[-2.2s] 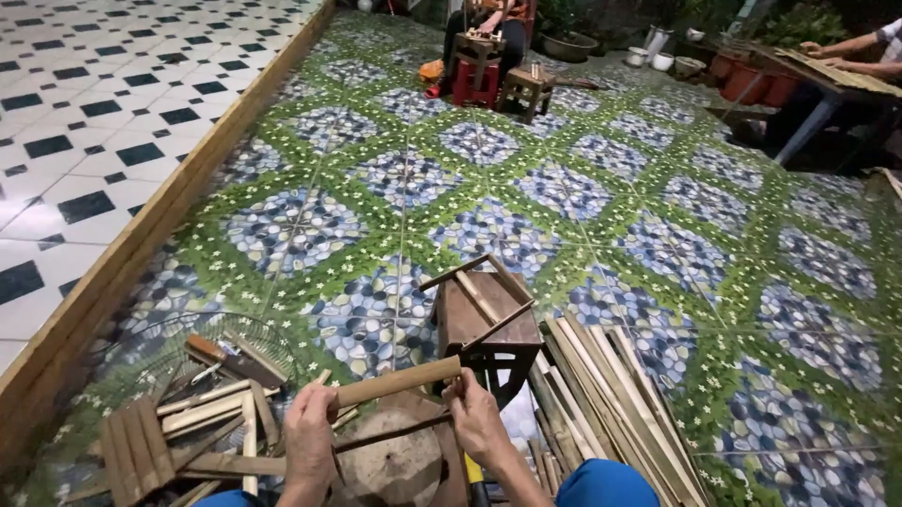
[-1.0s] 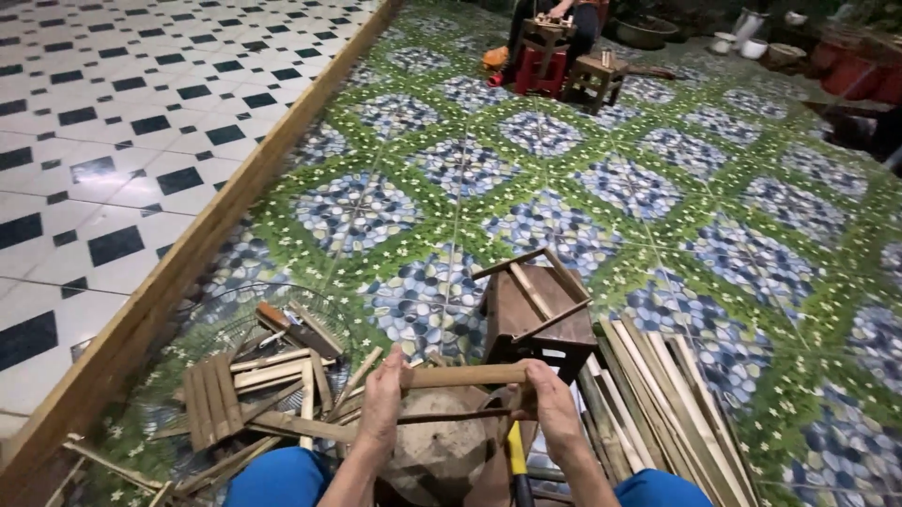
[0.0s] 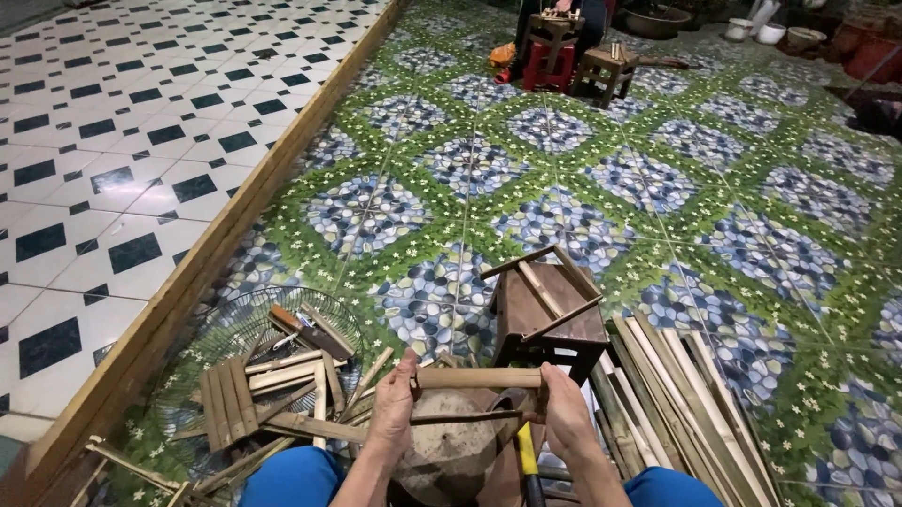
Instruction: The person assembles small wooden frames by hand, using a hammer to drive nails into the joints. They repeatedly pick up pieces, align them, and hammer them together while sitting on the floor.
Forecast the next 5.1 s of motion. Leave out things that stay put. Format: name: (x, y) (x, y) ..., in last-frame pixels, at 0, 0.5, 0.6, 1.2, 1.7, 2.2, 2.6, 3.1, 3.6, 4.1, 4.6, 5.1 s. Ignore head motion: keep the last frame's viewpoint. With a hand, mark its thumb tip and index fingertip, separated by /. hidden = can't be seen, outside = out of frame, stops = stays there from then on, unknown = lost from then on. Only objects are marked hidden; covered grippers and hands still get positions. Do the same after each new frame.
left hand: (408, 352)/(423, 357) (396, 351)/(416, 376) (392, 351)/(426, 375) (439, 379)/(434, 366) (440, 380)/(436, 366) (442, 380)/(443, 364) (439, 382)/(441, 367) (448, 387)/(447, 371) (429, 392)/(413, 364) (396, 380)/(405, 362) (405, 362)/(422, 372) (419, 367)/(429, 360)
right hand: (550, 365)/(538, 374) (548, 365)/(535, 375) (547, 365)/(534, 376) (545, 365)/(534, 383) (538, 371)/(537, 386) (564, 366)/(528, 372) (543, 375)/(529, 375) (548, 366)/(522, 368) (540, 370)/(526, 377) (547, 363)/(535, 382) (539, 358)/(530, 376) (536, 351)/(518, 367)

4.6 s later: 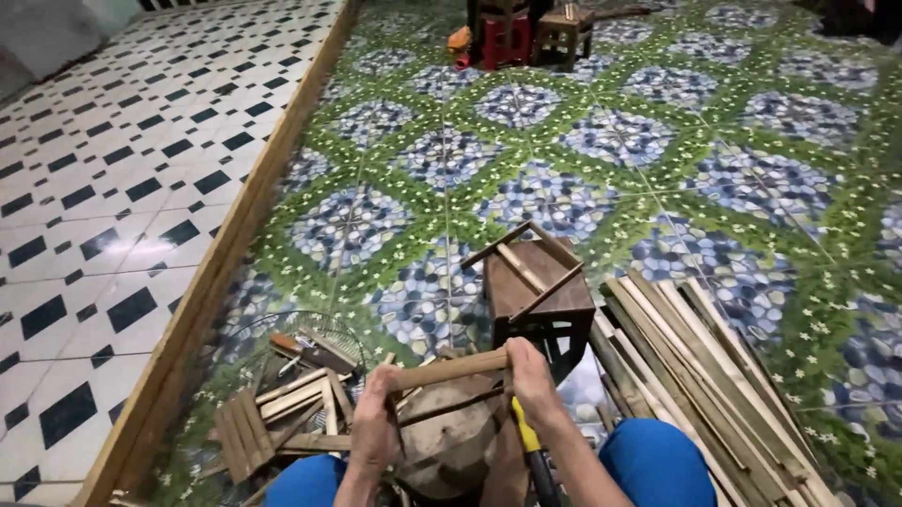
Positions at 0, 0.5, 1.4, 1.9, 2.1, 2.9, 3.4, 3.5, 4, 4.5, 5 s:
small wooden slat frame: (451, 394) (454, 392) (450, 395) (451, 394) (452, 396) (443, 422) (437, 440) (437, 437) stops
left hand: (380, 370)/(399, 376) (390, 372)/(403, 364) (392, 375)/(399, 365) (406, 378)/(399, 353) (410, 380)/(395, 350) (382, 366)/(392, 365) (374, 376)/(386, 380) (372, 377)/(384, 380) (375, 380)/(384, 375) (378, 373)/(384, 370) (380, 379)/(379, 369)
right hand: (513, 340)/(507, 360) (506, 335)/(492, 353) (506, 354)/(494, 337) (509, 352)/(497, 339) (510, 353)/(498, 338) (493, 362)/(485, 353) (478, 374)/(472, 351) stops

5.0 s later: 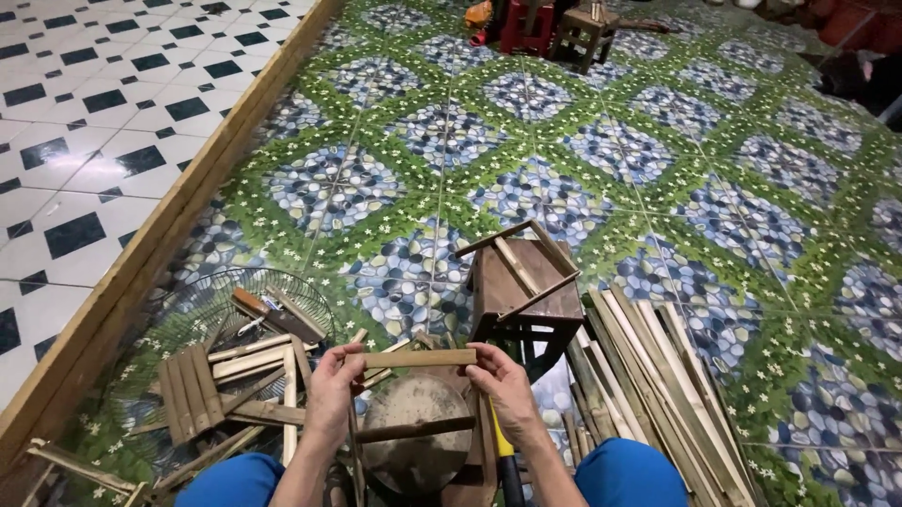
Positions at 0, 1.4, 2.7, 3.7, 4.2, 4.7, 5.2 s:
small wooden slat frame: (416, 424) (464, 474) (455, 471) stops
left hand: (361, 360)/(362, 349) (445, 393)/(447, 399) (416, 391)/(417, 406) (415, 401)/(429, 387) (416, 396)/(432, 398) (423, 392)/(433, 393) (418, 408)/(434, 392)
right hand: (469, 368)/(467, 347) (447, 372)/(450, 360) (410, 382)/(427, 370) (419, 396)/(427, 364) (428, 372)/(422, 373) (430, 360)/(427, 377) (428, 361)/(427, 377)

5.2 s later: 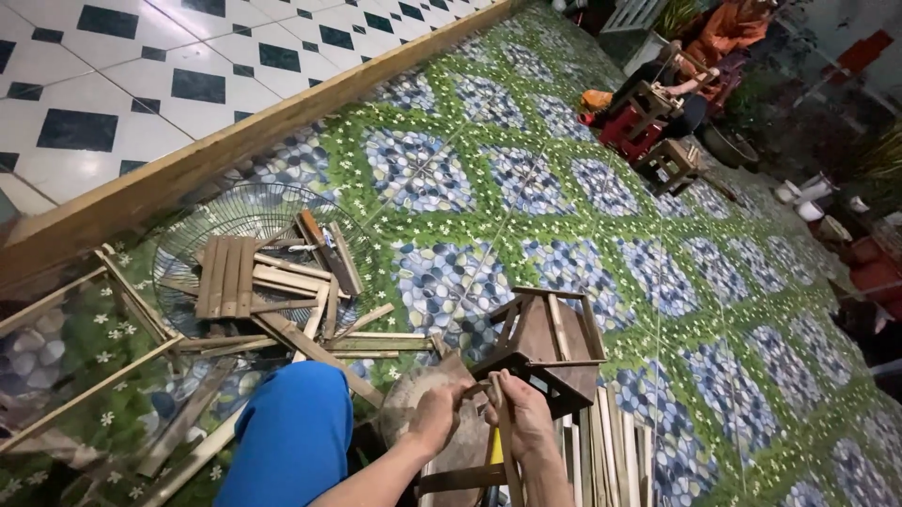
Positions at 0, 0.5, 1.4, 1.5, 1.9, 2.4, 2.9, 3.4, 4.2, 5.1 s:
small wooden slat frame: (472, 468) (471, 468) (462, 471) (467, 469) (463, 467) (462, 483) (444, 483) (454, 488) (448, 474) (467, 470)
left hand: (462, 402)/(482, 396) (457, 400)/(478, 394) (474, 380)/(465, 370) (490, 400)/(466, 366) (478, 371)/(481, 367) (493, 438)/(486, 409) (486, 413)/(452, 356) (483, 390)/(462, 354) (505, 392)/(493, 354) (487, 381)/(471, 355)
right hand: (500, 369)/(489, 381) (491, 371)/(486, 375) (482, 371)/(474, 371) (482, 370)/(475, 372) (488, 369)/(477, 370) (487, 364)/(477, 369) (462, 366)/(460, 368) (456, 452)/(462, 457) (412, 482)/(403, 493) (508, 392)/(501, 380)

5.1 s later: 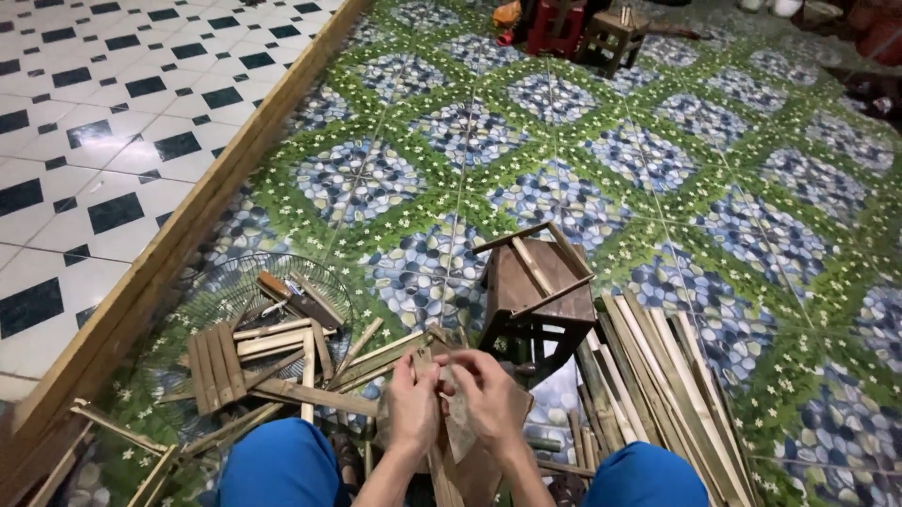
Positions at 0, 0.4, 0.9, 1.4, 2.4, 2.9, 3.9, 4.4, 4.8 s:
small wooden slat frame: (443, 458) (445, 449) (452, 444) (462, 435) (447, 445) (437, 454) (441, 460) (428, 454) (434, 432)
hammer with yellow and black handle: (521, 377) (521, 377) (521, 377) (521, 377) (521, 377) (521, 377) (521, 377) (521, 377) (518, 423)
left hand: (431, 367)/(414, 348) (442, 367)/(433, 348) (446, 362)/(430, 349) (448, 365)/(437, 348) (440, 364)/(449, 365) (441, 368)/(450, 369) (443, 391)/(450, 411) (426, 391)/(436, 408) (423, 381)/(437, 405)
right hand: (455, 368)/(447, 359) (434, 347)/(425, 349) (437, 347)/(430, 351) (451, 351)/(444, 351) (447, 346)/(445, 354) (446, 353)/(443, 357) (433, 350)/(435, 364) (426, 354)/(424, 360) (503, 435)/(528, 438)

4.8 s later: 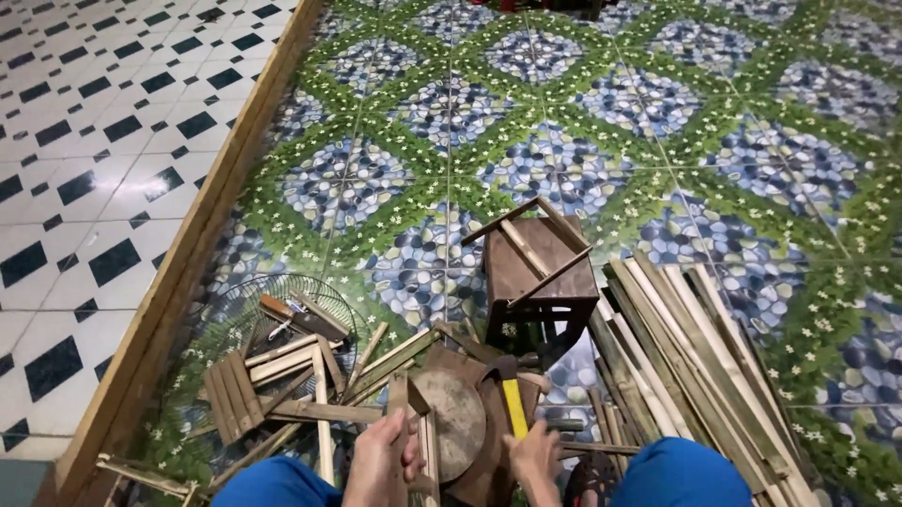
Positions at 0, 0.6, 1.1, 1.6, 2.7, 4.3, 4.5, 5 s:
small wooden slat frame: (413, 458) (414, 439) (411, 442) (411, 443) (417, 441) (392, 416) (421, 442) (430, 440)
hammer with yellow and black handle: (517, 421) (521, 408) (470, 394) (436, 396) (435, 359) hidden outside outside
left hand: (397, 406)/(415, 429) (389, 408)/(402, 430) (403, 421)/(400, 430) (409, 398)/(418, 421) (419, 406)/(420, 424) (266, 464)/(270, 493) (295, 441)/(317, 417) (357, 400)/(358, 371)
right hand: (506, 433)/(534, 432) (517, 422)/(525, 426) (474, 410)/(474, 379) (442, 409)/(450, 379) (445, 374)/(457, 367) (484, 345)/(458, 383) (494, 397)/(495, 365) (484, 394)/(489, 361)

